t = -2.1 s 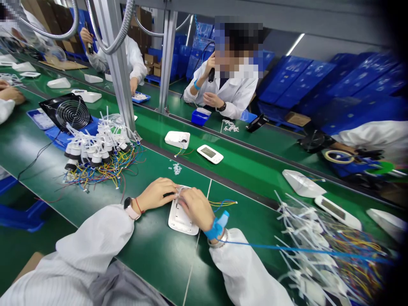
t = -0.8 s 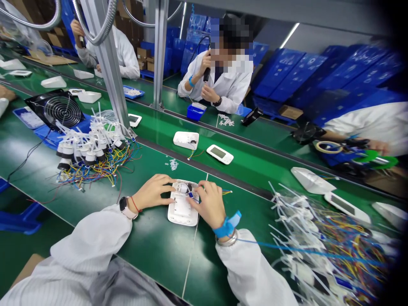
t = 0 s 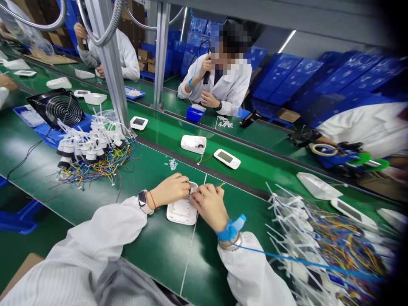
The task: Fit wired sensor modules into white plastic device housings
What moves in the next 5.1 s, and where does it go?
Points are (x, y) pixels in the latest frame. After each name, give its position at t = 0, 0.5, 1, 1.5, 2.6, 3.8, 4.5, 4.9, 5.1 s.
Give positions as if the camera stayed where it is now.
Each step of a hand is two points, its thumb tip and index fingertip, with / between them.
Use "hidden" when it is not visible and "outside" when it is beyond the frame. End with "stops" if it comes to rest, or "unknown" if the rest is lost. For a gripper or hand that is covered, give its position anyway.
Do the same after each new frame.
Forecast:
white plastic housing: (182, 207) (183, 207) (184, 207) (183, 208) (181, 207) (197, 129) (223, 135) stops
wired module with white tubes: (191, 189) (186, 190) (186, 190) (186, 192) (186, 192) (196, 124) hidden hidden hidden
left hand: (189, 194)/(186, 194) (182, 199)/(185, 192) (181, 197)/(188, 190) (181, 197)/(189, 189) (181, 197)/(189, 189) (157, 158)/(156, 153) (285, 200)/(287, 193) (322, 221)/(323, 218) (321, 222)/(323, 219)
right hand: (192, 196)/(193, 198) (195, 201)/(194, 201) (198, 202)/(198, 200) (191, 198)/(190, 196) (195, 194)/(194, 193) (194, 129)/(193, 131) outside outside outside

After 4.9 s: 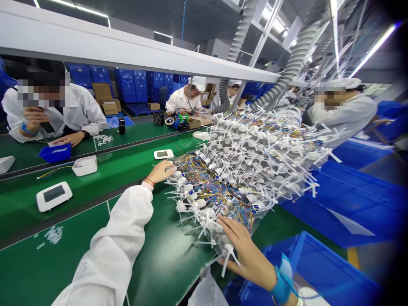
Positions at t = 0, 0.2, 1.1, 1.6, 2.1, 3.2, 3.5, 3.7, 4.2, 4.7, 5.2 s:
wired module with white tubes: hidden hidden (188, 197) (199, 179) (205, 186) (214, 174) (224, 181) (217, 178) (207, 173) (167, 134) (174, 137)
left hand: (174, 170)/(175, 168) (174, 171)/(175, 168) (184, 202)/(183, 192) (199, 194)/(200, 177) (197, 177)/(198, 177) (173, 163)/(175, 159) (202, 175)/(205, 166) (213, 178)/(215, 174) (203, 164)/(202, 166) (167, 137)/(166, 133) (161, 153)/(162, 155)
right hand: (220, 254)/(216, 220) (218, 246)/(211, 213) (218, 165)/(216, 166) (223, 133)/(218, 133) (240, 179)/(239, 179) (217, 168)/(214, 163) (227, 166)/(218, 160) (225, 168)/(220, 161) (216, 172)/(211, 164) (214, 174)/(211, 170) (213, 175)/(209, 173)

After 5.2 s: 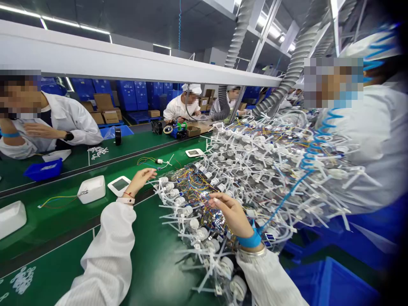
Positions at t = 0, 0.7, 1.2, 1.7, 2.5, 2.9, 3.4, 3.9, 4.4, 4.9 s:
bunch of wired modules with white tubes: hidden (184, 217) (184, 217) (184, 217) (183, 220) (189, 220) (197, 233) (194, 208) (135, 240) outside
left hand: (154, 170)/(156, 171) (165, 181)/(167, 179) (168, 182)/(171, 180) (154, 168)/(161, 174) (180, 210)/(184, 203) (190, 214)/(193, 206) (190, 210)/(193, 202) (172, 149)/(184, 153) (113, 182)/(122, 184) outside
right hand: (213, 200)/(209, 196) (209, 201)/(206, 200) (225, 205)/(219, 202) outside/(243, 276) (191, 242)/(188, 211) (194, 225)/(188, 201) (205, 228)/(192, 204) (193, 188)/(193, 178) (128, 216)/(133, 202) outside/(15, 303)

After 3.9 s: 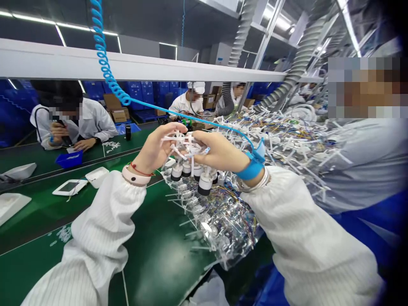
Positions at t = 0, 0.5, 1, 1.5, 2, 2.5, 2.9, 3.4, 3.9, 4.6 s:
bunch of wired modules with white tubes: (190, 163) (154, 181) (100, 227) hidden hidden outside outside outside outside hidden
wired module with white tubes: hidden hidden hidden hidden hidden hidden (97, 299) (147, 227) (167, 223) (167, 224)
white plastic housing: (11, 207) (11, 207) (11, 207) (11, 207) (11, 207) (11, 207) (11, 207) (11, 207) (11, 207) (105, 194)
left hand: (176, 126)/(184, 130) (140, 146)/(145, 148) (80, 195)/(82, 194) unknown
right hand: (191, 156)/(191, 149) (148, 173)/(150, 165) (98, 216)/(88, 212) outside unknown

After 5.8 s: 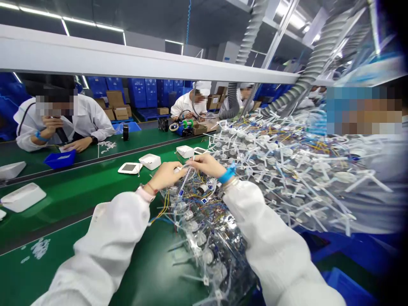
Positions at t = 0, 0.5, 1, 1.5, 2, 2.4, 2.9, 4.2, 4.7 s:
wired module with white tubes: (179, 173) (192, 171) (179, 180) hidden hidden hidden hidden hidden hidden
bunch of wired modules with white tubes: hidden hidden hidden (224, 188) (249, 203) (236, 199) (238, 191) hidden hidden
left hand: (187, 170)/(183, 174) (194, 174)/(197, 167) (196, 166)/(193, 158) (223, 178)/(219, 164) (229, 194)/(231, 185) (217, 169)/(215, 161) (229, 176)/(229, 174) (241, 152)/(236, 126) unknown
right hand: (186, 164)/(188, 170) (191, 167)/(191, 171) (213, 170)/(212, 172) (242, 192)/(237, 192) (287, 223)/(282, 221) (273, 225)/(294, 224) (244, 199)/(253, 189) (232, 180)/(239, 100) unknown

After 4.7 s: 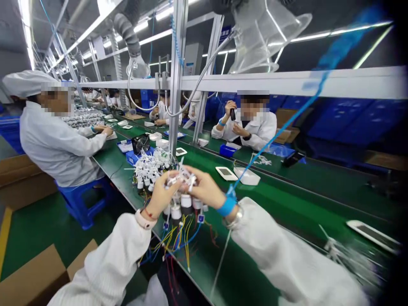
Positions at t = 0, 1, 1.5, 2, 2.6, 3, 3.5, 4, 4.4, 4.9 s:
bunch of wired modules with white tubes: (183, 194) (162, 159) stops
wired module with white tubes: hidden hidden hidden (148, 180) (155, 188) (157, 187) (153, 165) (172, 204) (170, 205) (157, 210)
left hand: (182, 182)/(181, 176) (166, 154)/(163, 147) (172, 174)/(172, 170) (152, 178)/(150, 178) (158, 182)/(156, 183) (163, 178)/(162, 181) (151, 156)/(148, 156) (177, 207)/(179, 209) (170, 217)/(170, 221) (155, 231)/(156, 234)
right hand: (182, 189)/(180, 169) (164, 158)/(161, 154) (175, 168)/(176, 156) (232, 201)/(231, 200) (232, 200)/(231, 199) (172, 188)/(170, 181) (166, 181)/(167, 182) (174, 174)/(171, 178) (173, 179)/(170, 181) (171, 184)/(171, 187)

